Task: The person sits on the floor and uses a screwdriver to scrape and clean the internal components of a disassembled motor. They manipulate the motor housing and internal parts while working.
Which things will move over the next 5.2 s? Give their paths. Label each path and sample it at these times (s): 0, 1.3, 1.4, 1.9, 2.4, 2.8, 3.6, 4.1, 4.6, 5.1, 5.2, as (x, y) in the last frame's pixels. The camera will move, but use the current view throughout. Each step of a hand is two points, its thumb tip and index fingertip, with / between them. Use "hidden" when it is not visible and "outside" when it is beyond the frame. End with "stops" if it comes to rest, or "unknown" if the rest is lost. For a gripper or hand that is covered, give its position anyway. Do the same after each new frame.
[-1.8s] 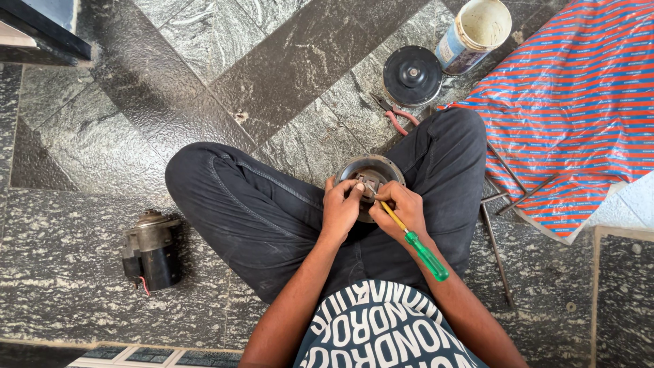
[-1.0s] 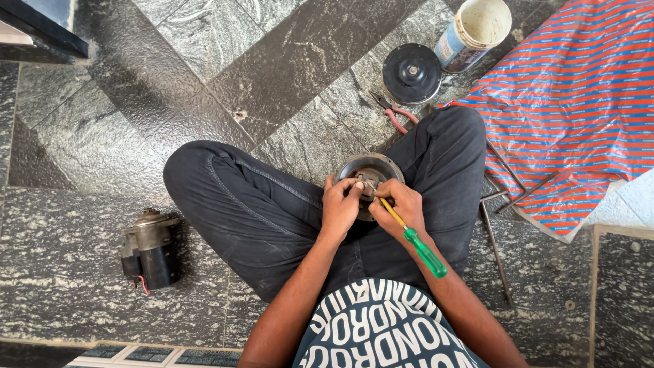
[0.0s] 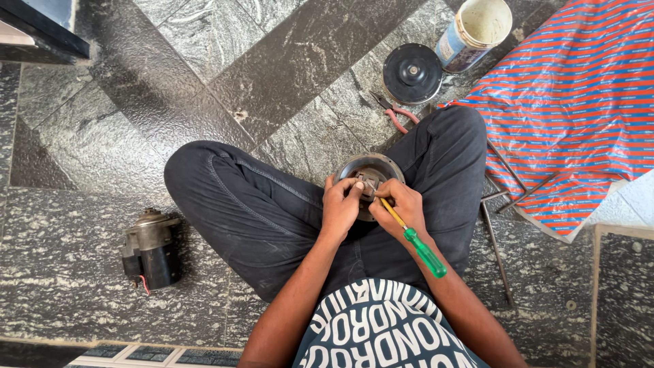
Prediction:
green-handled screwdriver: (410, 234) (420, 233) (418, 233) (416, 234) (416, 233) (414, 235) (421, 228) (414, 239) (405, 241) (433, 213) (440, 211)
right hand: (375, 199)/(382, 195) (379, 196)/(383, 192) (377, 199)/(381, 195) (377, 200)/(382, 197) (376, 200)/(382, 197) (375, 201)/(382, 197) (378, 198)/(381, 195) (378, 202)/(384, 197) (374, 206)/(377, 201) (383, 192)/(386, 189) (389, 189)/(393, 187)

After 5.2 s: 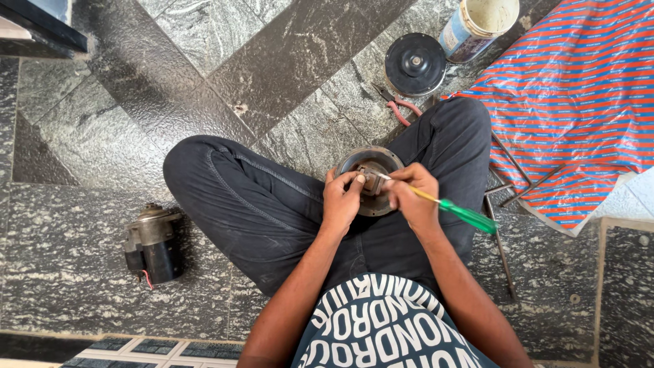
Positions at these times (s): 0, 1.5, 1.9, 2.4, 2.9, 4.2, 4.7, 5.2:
green-handled screwdriver: (442, 204) (430, 215) (429, 213) (428, 213) (423, 220) (416, 227) stops
left hand: (360, 177)/(362, 175) (362, 210)/(348, 189) (362, 227)/(358, 199) (363, 203)/(351, 197) (353, 184)/(350, 183) (359, 183)/(359, 184) stops
right hand: (391, 182)/(395, 181) (394, 171)/(397, 169) (392, 173)/(394, 170) (388, 178)/(390, 172) (378, 189)/(378, 180) (373, 195)/(380, 191) stops

